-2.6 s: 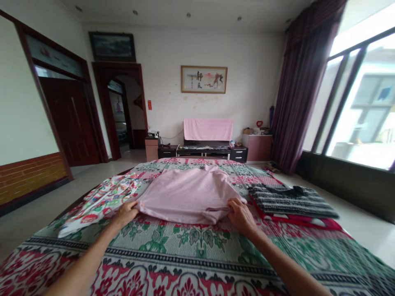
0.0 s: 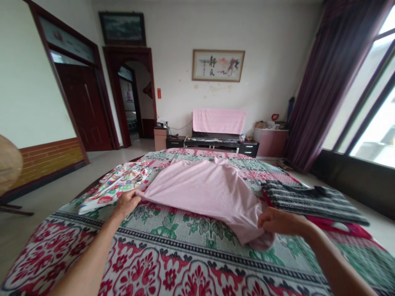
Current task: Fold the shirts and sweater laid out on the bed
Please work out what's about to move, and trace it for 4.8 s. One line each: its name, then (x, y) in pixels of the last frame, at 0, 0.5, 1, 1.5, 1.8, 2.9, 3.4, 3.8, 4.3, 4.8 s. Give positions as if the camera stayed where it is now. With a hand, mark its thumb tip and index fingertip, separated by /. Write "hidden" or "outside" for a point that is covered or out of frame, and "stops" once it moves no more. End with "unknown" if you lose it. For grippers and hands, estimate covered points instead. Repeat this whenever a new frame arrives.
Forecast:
left hand: (139, 197)/(144, 195) (140, 199)/(142, 201) (159, 200)/(160, 200) stops
right hand: (268, 229)/(264, 235) (258, 236)/(264, 244) (251, 192)/(249, 198) (242, 190)/(246, 191) (246, 188)/(247, 190) (240, 178)/(241, 175) (243, 189)/(239, 186) unknown

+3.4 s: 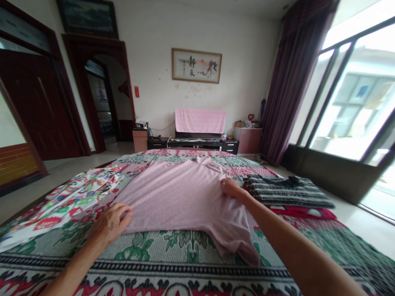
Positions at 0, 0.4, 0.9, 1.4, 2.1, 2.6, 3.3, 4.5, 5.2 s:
left hand: (129, 213)/(131, 211) (130, 212)/(131, 210) (128, 212)/(130, 210) (127, 212)/(130, 210) (201, 236)/(206, 239) (208, 238)/(212, 245) (199, 244)/(209, 249) (206, 254)/(209, 259) (204, 253)/(207, 258)

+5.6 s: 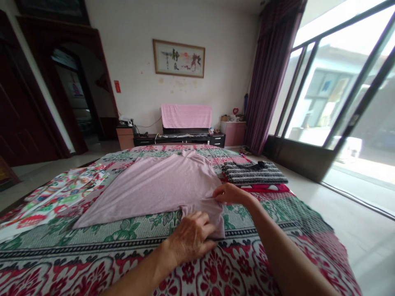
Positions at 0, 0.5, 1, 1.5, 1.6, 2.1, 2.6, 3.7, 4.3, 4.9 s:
left hand: (213, 243)/(211, 235) (212, 243)/(216, 242) (182, 215)/(181, 217) (167, 212)/(169, 212) (166, 211)/(169, 212) (168, 209)/(168, 210) (132, 209)/(133, 208) (103, 215)/(107, 206) (145, 217)/(151, 212) (191, 221)/(197, 224)
right hand: (221, 200)/(215, 202) (223, 203)/(218, 204) (212, 204)/(212, 207) (182, 211)/(185, 211) (184, 209)/(185, 209) (184, 212)/(185, 215) (182, 213)/(185, 218) (204, 202)/(196, 201) (221, 192)/(223, 188) (223, 190)/(220, 187)

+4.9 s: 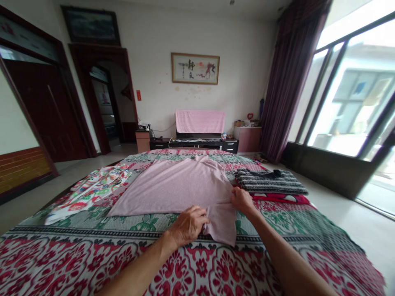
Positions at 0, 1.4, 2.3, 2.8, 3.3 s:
left hand: (204, 222)/(210, 226) (173, 203)/(176, 201) stops
right hand: (235, 196)/(232, 193) (220, 170)/(220, 171) (222, 175)/(221, 175) (219, 178)/(216, 176) unknown

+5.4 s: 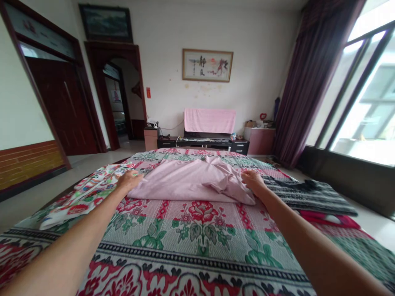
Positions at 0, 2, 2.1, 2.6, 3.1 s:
light pink T-shirt: (193, 181) (192, 191) stops
right hand: (241, 175)/(239, 177) (245, 196)/(240, 194) (241, 199)/(232, 190) (236, 193)/(234, 195) (246, 190)/(240, 191)

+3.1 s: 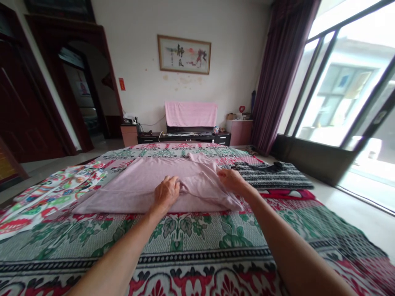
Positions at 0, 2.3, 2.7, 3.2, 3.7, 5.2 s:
left hand: (177, 183)/(178, 179) (192, 192)/(196, 190) (181, 190)/(180, 191) (182, 191)/(178, 195) (182, 190)/(178, 195) (181, 193)/(186, 190)
right hand: (222, 178)/(217, 179) (232, 190)/(232, 193) (228, 199)/(226, 199) (216, 187)/(219, 187) (218, 184)/(220, 188) (208, 181)/(206, 181)

